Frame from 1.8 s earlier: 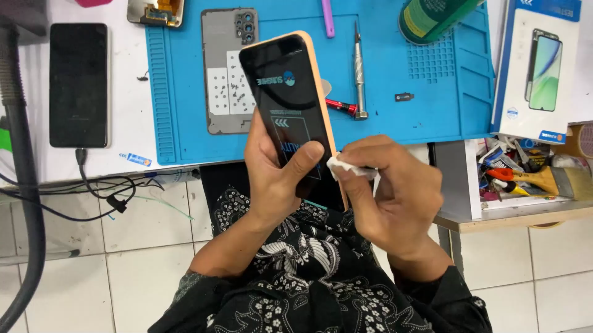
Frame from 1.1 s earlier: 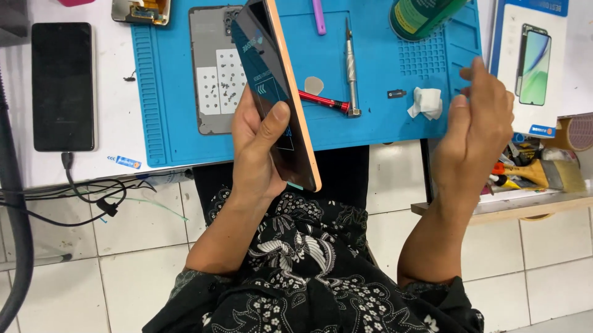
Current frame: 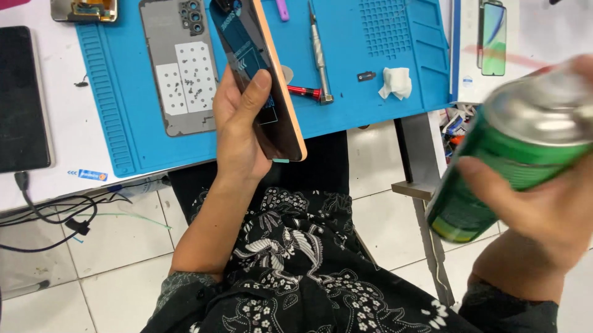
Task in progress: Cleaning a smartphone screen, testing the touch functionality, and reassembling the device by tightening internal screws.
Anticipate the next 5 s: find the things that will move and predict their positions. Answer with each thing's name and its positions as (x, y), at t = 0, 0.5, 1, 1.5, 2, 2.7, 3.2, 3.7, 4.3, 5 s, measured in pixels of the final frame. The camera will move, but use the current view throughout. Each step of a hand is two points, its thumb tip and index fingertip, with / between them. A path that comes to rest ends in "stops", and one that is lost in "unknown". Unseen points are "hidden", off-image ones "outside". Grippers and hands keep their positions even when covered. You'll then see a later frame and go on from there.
peach-framed smartphone: (258, 76) (258, 77) (257, 76) (265, 62) (257, 66) (255, 77) (260, 85) stops
crumpled white tissue: (396, 83) (396, 83) (396, 83) (396, 83) (396, 83) (316, 135) (295, 147) (301, 163) (300, 160) (293, 158)
green aerosol spray can: (508, 155) (456, 169) (460, 164) (419, 86) (378, 8) stops
left hand: (264, 75)/(262, 50) (262, 75)/(261, 50) (260, 75)/(261, 54) (265, 63)/(263, 57) (258, 75)/(254, 54) (258, 82)/(264, 73) (268, 90)/(268, 64) (267, 92)/(265, 61) (264, 89)/(262, 60) (262, 89)/(265, 60)
right hand: (473, 159)/(533, 85) (421, 150)/(447, 79) (424, 141)/(449, 71) unknown

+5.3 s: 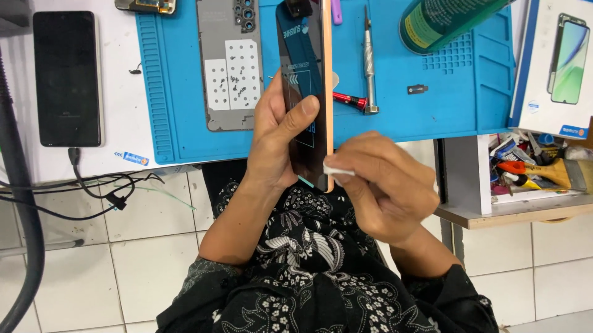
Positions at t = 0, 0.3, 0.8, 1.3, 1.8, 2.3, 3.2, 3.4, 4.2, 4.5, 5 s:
peach-framed smartphone: (307, 93) (307, 93) (304, 89) (305, 88) (311, 88) (315, 90) (321, 92) (317, 92) (321, 91) (317, 90) (322, 92)
crumpled white tissue: (336, 169) (335, 148) (332, 173) (331, 172) (390, 183) (350, 147) (354, 148) (352, 147) (359, 137) (355, 149) (359, 143)
left hand: (317, 100)/(318, 72) (318, 98)/(319, 64) (311, 94)/(317, 71) (312, 90)/(319, 64) (312, 93)/(321, 74) (321, 96)/(326, 58) (326, 100)/(331, 65) (323, 98)/(329, 64) (329, 97)/(330, 63) (325, 97)/(327, 66) (332, 100)/(330, 60)
right hand: (334, 160)/(332, 153) (334, 143)/(332, 136) (329, 164)/(326, 161) (332, 161)/(326, 160) (388, 178)/(385, 169) (332, 148)/(340, 134) (340, 144)/(343, 139) (335, 143)/(339, 139) (347, 132)/(349, 131) (340, 144)/(342, 144) (343, 138)/(346, 136)

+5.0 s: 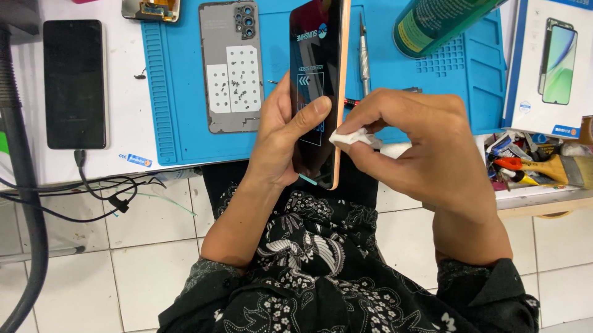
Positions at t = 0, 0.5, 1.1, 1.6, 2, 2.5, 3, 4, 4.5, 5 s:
peach-framed smartphone: (319, 93) (319, 91) (319, 92) (311, 92) (310, 89) (307, 95) (316, 104) (334, 160) (333, 172) (326, 174)
crumpled white tissue: (354, 139) (354, 152) (357, 138) (342, 159) (329, 212) (336, 144) (346, 120) (383, 148) (377, 154) (359, 167)
left hand: (328, 99)/(326, 62) (328, 101)/(326, 63) (329, 101)/(326, 65) (319, 98)/(321, 69) (319, 95)/(319, 59) (312, 107)/(321, 76) (323, 118)/(327, 76) (341, 189)/(339, 117) (336, 200)/(350, 144) (328, 198)/(330, 162)
right hand: (339, 135)/(342, 133) (338, 151)/(339, 151) (346, 133)/(344, 132) (340, 152)/(330, 155) (335, 208)/(324, 207) (331, 144)/(331, 138) (344, 119)/(342, 111) (377, 144)/(384, 136) (379, 145)/(379, 142) (354, 168)/(358, 158)

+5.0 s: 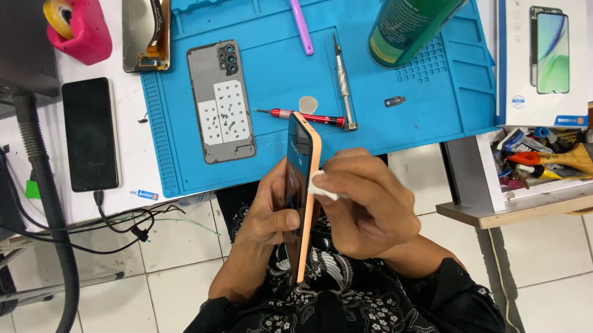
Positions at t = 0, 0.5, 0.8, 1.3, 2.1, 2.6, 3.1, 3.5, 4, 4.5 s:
peach-framed smartphone: (302, 194) (319, 207) (322, 217) (329, 215) (318, 213) (298, 173) (298, 145) (275, 123) (287, 125) (274, 115)
crumpled white tissue: (322, 188) (390, 195) (379, 211) (349, 216) (349, 206) (353, 144) (344, 136) (466, 119) (455, 73) (455, 73)
left hand: (301, 219)/(309, 181) (311, 203)/(289, 201) (303, 208)/(295, 208) (323, 216)/(305, 205) (320, 213)/(292, 206) (319, 192)/(281, 148) (295, 156)/(289, 123) (269, 140)/(255, 100) (284, 145)/(266, 103) (282, 155)/(248, 108)
right hand: (318, 189)/(320, 179) (388, 200)/(384, 188) (373, 219)/(367, 208) (341, 224)/(333, 217) (341, 216)/(333, 200) (340, 147)/(349, 136) (336, 142)/(338, 136) (469, 119)/(475, 110) (468, 111)/(475, 89) (341, 160)/(332, 133)

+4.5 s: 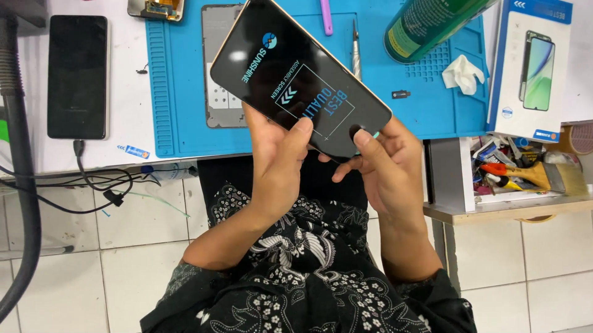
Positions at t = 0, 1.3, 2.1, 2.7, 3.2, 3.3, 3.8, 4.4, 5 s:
peach-framed smartphone: (300, 80) (376, 122) (342, 85) (318, 84) (321, 88) (322, 88) (327, 90) stops
left hand: (306, 119)/(274, 69) (329, 187)/(341, 171) (304, 187)/(312, 165) (315, 143)/(258, 51) (272, 85)/(206, 11) (239, 85)/(206, 34) (251, 89)/(242, 58) (257, 89)/(252, 63) (295, 129)/(264, 60)
right hand: (358, 134)/(349, 109) (419, 138)/(332, 109) (398, 70)/(299, 72) (371, 63)/(283, 65) (373, 74)/(285, 76) (373, 74)/(285, 70) (373, 73)/(286, 77) (376, 76)/(284, 86) (377, 75)/(300, 64)

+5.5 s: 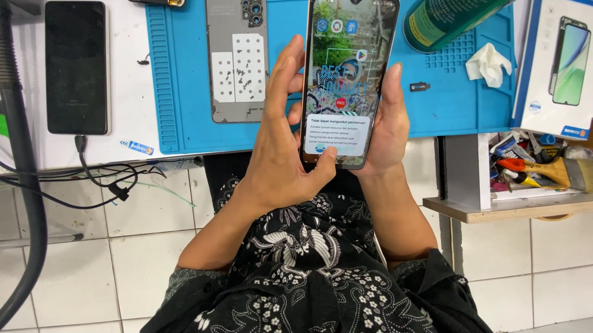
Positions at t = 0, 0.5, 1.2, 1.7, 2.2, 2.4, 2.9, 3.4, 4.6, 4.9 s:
peach-framed smartphone: (347, 83) (347, 83) (347, 84) (350, 84) (350, 84) (351, 84) (351, 84) (318, 78) (111, 246) (141, 204)
thin black charging cable: hidden hidden hidden hidden hidden hidden hidden hidden (62, 179) (123, 212)
left hand: (333, 141)/(291, 63) (336, 141)/(291, 62) (338, 143)/(289, 60) (336, 141)/(291, 60) (335, 142)/(294, 62) (335, 141)/(292, 61) (337, 145)/(291, 61) (221, 171)/(200, 122) (44, 177)/(55, 178) (152, 234)/(162, 236)
right hand: (394, 66)/(310, 55) (393, 67)/(316, 57) (393, 69)/(324, 63) (396, 68)/(315, 56) (394, 70)/(319, 55) (395, 70)/(320, 53) (394, 71)/(319, 55) (362, 59)/(287, 49) (89, 238)/(81, 219) (144, 189)/(110, 177)

